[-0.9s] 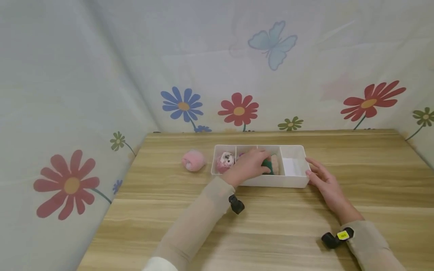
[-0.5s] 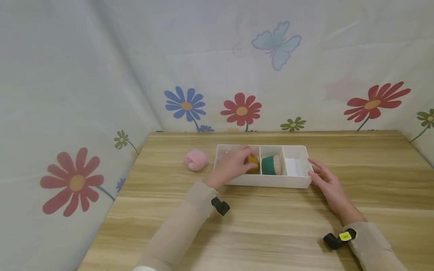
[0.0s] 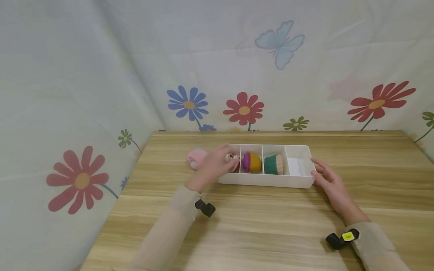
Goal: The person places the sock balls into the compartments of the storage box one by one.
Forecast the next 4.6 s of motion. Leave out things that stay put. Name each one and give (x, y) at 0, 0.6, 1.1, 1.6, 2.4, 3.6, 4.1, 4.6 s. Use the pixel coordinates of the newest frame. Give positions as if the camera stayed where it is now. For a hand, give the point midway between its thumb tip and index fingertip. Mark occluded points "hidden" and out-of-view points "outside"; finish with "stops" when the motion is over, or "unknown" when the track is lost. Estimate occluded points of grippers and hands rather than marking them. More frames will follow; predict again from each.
fluffy light pink sock ball: (197, 158) (198, 158) (200, 158) (201, 157) (205, 150) (240, 146) (265, 146) (282, 150)
left hand: (233, 157) (211, 155) (199, 154) (200, 157) (204, 151) (237, 148) (261, 149) (277, 153)

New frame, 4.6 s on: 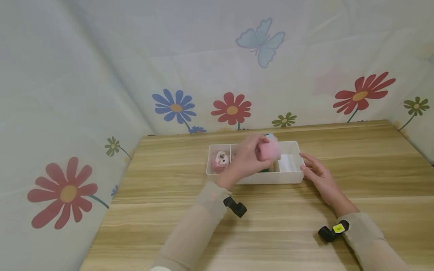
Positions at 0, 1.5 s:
fluffy light pink sock ball: (269, 148) (293, 155)
left hand: (265, 151) (289, 158)

